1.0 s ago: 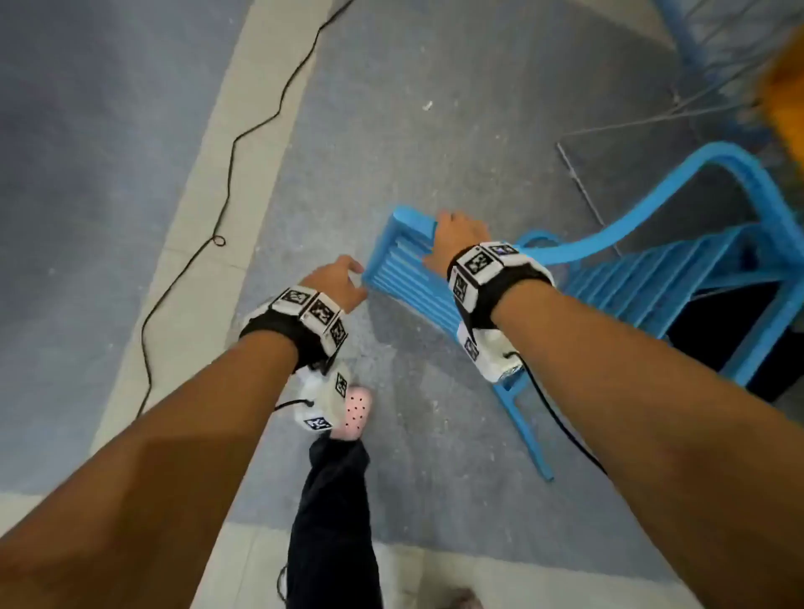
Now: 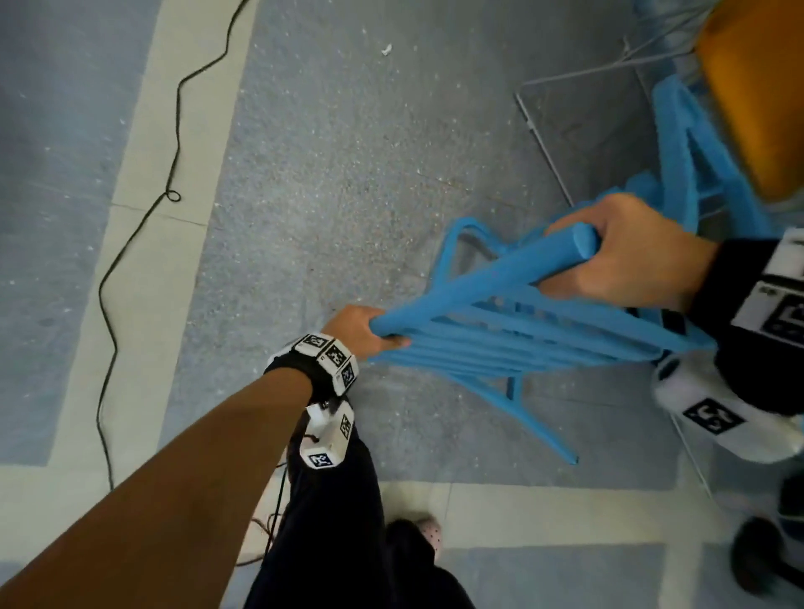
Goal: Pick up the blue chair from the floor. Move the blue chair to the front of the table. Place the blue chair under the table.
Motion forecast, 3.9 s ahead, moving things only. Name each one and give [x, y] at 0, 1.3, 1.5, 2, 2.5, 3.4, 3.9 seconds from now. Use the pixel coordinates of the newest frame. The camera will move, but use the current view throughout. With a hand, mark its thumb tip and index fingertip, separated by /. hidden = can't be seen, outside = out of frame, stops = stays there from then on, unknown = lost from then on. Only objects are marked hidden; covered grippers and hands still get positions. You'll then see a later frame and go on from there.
blue slatted chair: [565, 295] outside outside outside outside outside outside
left hand: [407, 343]/[396, 336] outside outside outside outside outside outside
right hand: [528, 284]/[545, 284] outside outside outside outside outside outside

